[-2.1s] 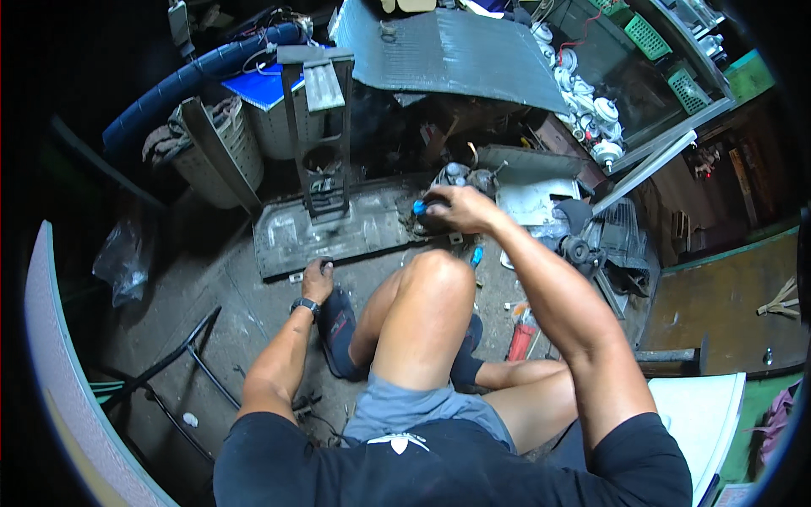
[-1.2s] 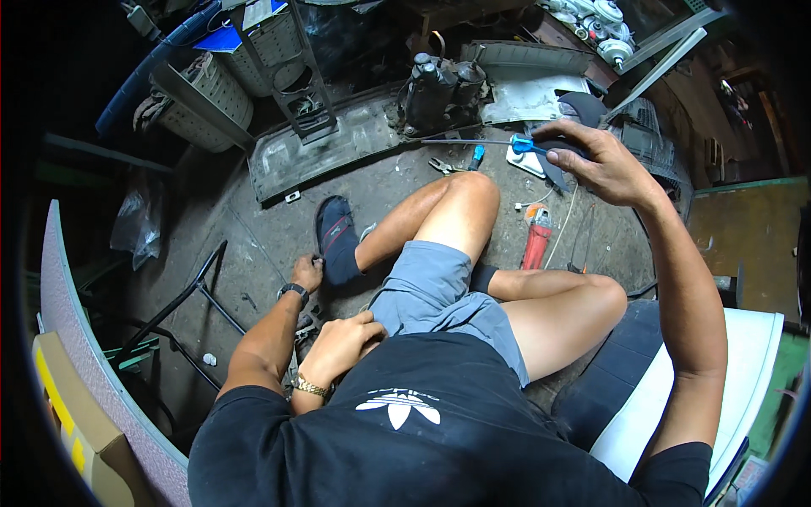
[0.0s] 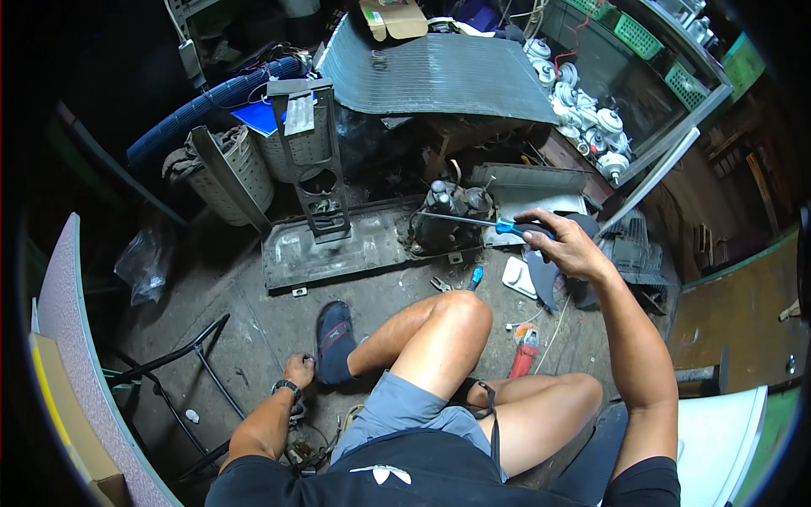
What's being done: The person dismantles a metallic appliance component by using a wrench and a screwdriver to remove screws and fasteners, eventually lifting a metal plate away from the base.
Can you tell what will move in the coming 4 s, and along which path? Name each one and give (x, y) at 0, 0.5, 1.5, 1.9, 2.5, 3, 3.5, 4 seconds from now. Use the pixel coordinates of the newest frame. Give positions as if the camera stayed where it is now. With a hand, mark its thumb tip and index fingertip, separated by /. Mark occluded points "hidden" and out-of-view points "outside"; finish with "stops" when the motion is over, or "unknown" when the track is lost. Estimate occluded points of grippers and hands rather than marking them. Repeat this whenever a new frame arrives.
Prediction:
long screwdriver with blue and black handle: (494, 226) (435, 213) (357, 232) (358, 234) (358, 233) (357, 235) (355, 231) (350, 233)
left hand: (312, 360)/(309, 358) (301, 239)/(300, 238) (351, 239)/(352, 240) stops
right hand: (527, 239)/(521, 223) (454, 221)/(453, 204) (367, 245)/(371, 233) (367, 249)/(370, 235) (368, 249)/(370, 234) (366, 251)/(370, 236) (365, 240)/(371, 231) (362, 248)/(364, 238)

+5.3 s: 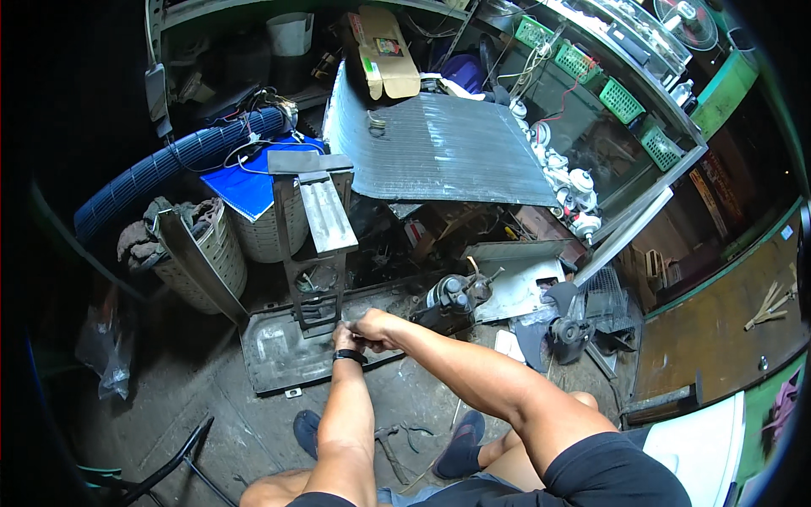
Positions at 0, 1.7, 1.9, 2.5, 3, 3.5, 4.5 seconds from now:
left hand: (343, 317)/(350, 322) (350, 320)/(357, 321) (357, 321)/(367, 321) (350, 321)/(364, 322) (354, 323)/(372, 323) (315, 331)/(321, 332) (344, 361)/(351, 360)
right hand: (346, 335)/(356, 342) (359, 336)/(364, 337) (352, 340)/(358, 336) (357, 343)/(357, 332) (373, 351)/(366, 337) (355, 337)/(361, 333) (369, 339)/(370, 338)

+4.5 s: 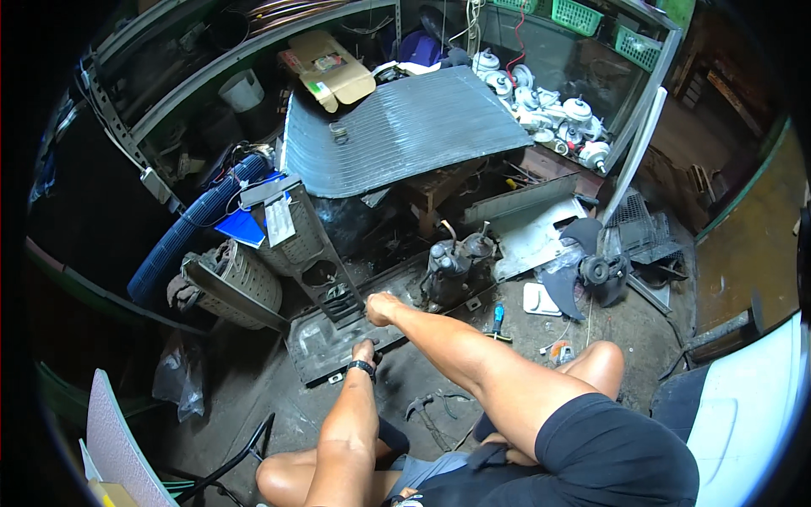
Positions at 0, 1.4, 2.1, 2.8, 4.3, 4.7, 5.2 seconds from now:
long screwdriver with blue and black handle: hidden (375, 314) (372, 315) (369, 313) (361, 306) (350, 303) (344, 310)
left hand: (369, 342)/(376, 340) (367, 338)/(373, 340) (374, 342)/(381, 343) (384, 344)/(386, 346) (354, 316)/(349, 319) (365, 329)/(369, 315) (346, 332)/(342, 320)
right hand: (374, 316)/(377, 316) (382, 318)/(385, 318) (383, 318)/(384, 317) (374, 316)/(381, 313) (371, 312)/(376, 310) (358, 319)/(359, 315) (357, 313)/(356, 308)

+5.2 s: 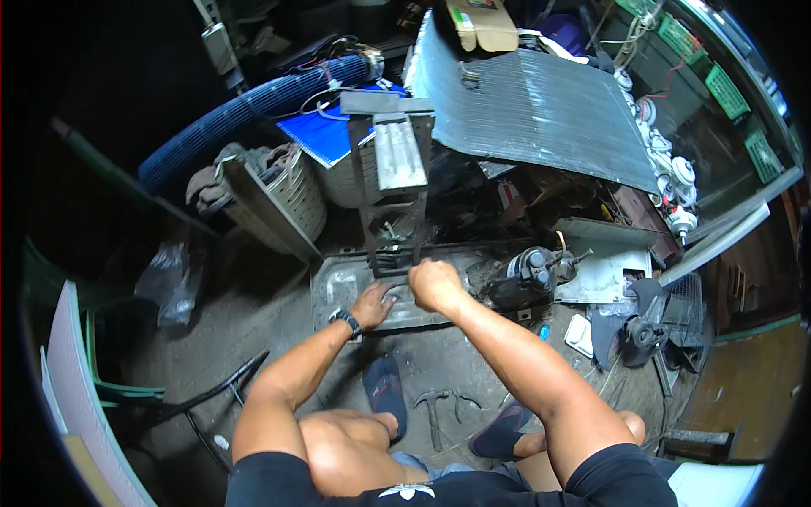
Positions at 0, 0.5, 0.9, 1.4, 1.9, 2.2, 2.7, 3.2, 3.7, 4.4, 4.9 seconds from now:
long screwdriver with blue and black handle: (408, 283) (429, 304) (457, 313) (451, 321) (463, 320) (456, 313) (443, 296) (436, 303) (459, 306) (449, 305) (435, 299)
left hand: (391, 300)/(390, 284) (374, 280)/(372, 269) (354, 285)/(352, 273) (420, 312)/(424, 309) (409, 323)/(416, 321) (440, 318)/(436, 326) (426, 301)/(430, 310) (429, 286)/(436, 288) (433, 289)/(443, 295) (409, 270)/(405, 267) (402, 270)/(399, 269)
right hand: (423, 291)/(421, 284) (441, 312)/(437, 300) (460, 322)/(467, 304) (464, 331)/(471, 314) (460, 330)/(465, 316) (457, 324)/(465, 313) (448, 305)/(455, 296) (442, 318)/(446, 303) (456, 317)/(464, 308) (453, 317)/(456, 310) (441, 305)/(446, 300)

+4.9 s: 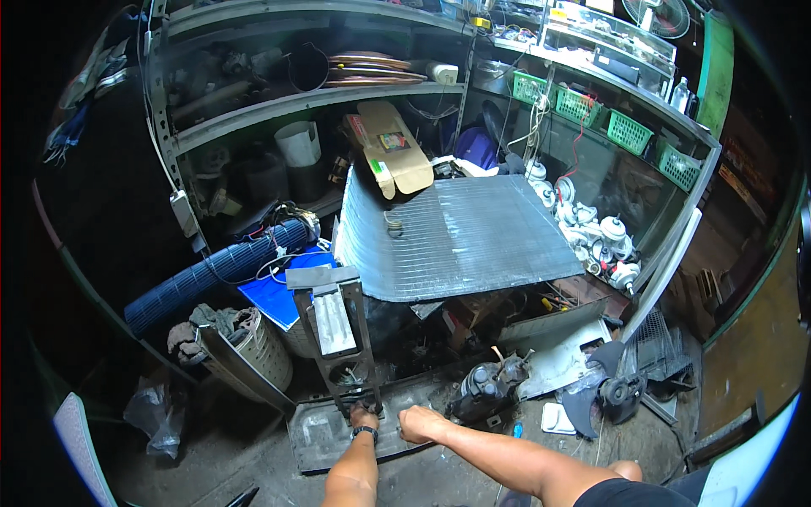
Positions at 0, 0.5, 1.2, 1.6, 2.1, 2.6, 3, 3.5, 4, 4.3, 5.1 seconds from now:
long screwdriver with blue and black handle: (400, 428) hidden hidden hidden hidden hidden hidden (399, 427) (409, 422) (417, 431) (437, 452)
left hand: (370, 408)/(368, 407) (372, 418)/(364, 410) (386, 417)/(379, 414) (376, 415)/(371, 413) (388, 416)/(380, 415) (377, 414)/(374, 417) (367, 410)/(364, 415) (376, 418)/(369, 416) (390, 410)/(389, 412) (395, 414)/(390, 415) (363, 464)/(365, 468)
right hand: (406, 433)/(411, 428) (404, 431)/(406, 427) (407, 427)/(412, 422) (398, 427)/(399, 423) (408, 429)/(407, 426) (403, 428)/(411, 423) (403, 430)/(403, 426) (402, 431)/(408, 427) (412, 426)/(417, 421) (415, 429)/(418, 426) (433, 457)/(432, 450)

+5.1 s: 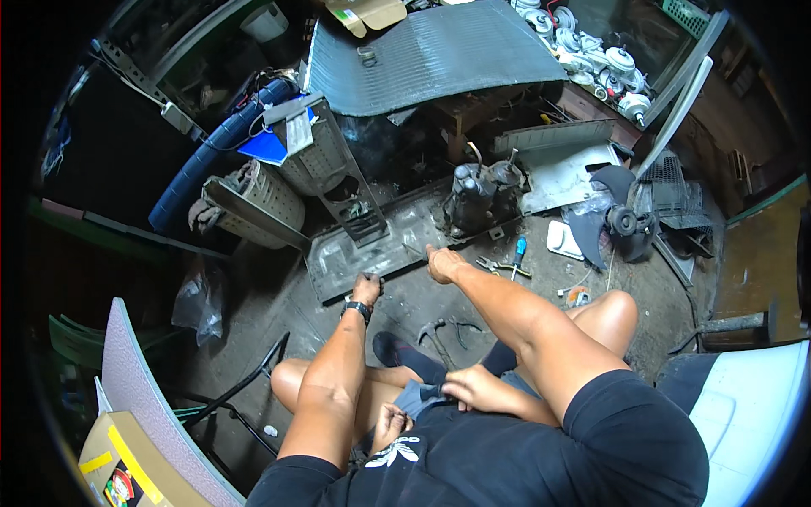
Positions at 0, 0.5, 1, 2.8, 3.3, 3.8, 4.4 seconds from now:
left hand: (367, 278)/(370, 282) (384, 274)/(384, 277) (382, 273)/(381, 275) (298, 137)/(308, 142) (301, 146)/(312, 156) (298, 153)/(310, 161) (305, 152)/(318, 160)
right hand: (424, 258)/(426, 253) (441, 254)/(446, 240) (440, 258)/(443, 244) (421, 235)/(417, 232) (428, 250)/(424, 248) (436, 251)/(433, 247) (445, 252)/(437, 244)

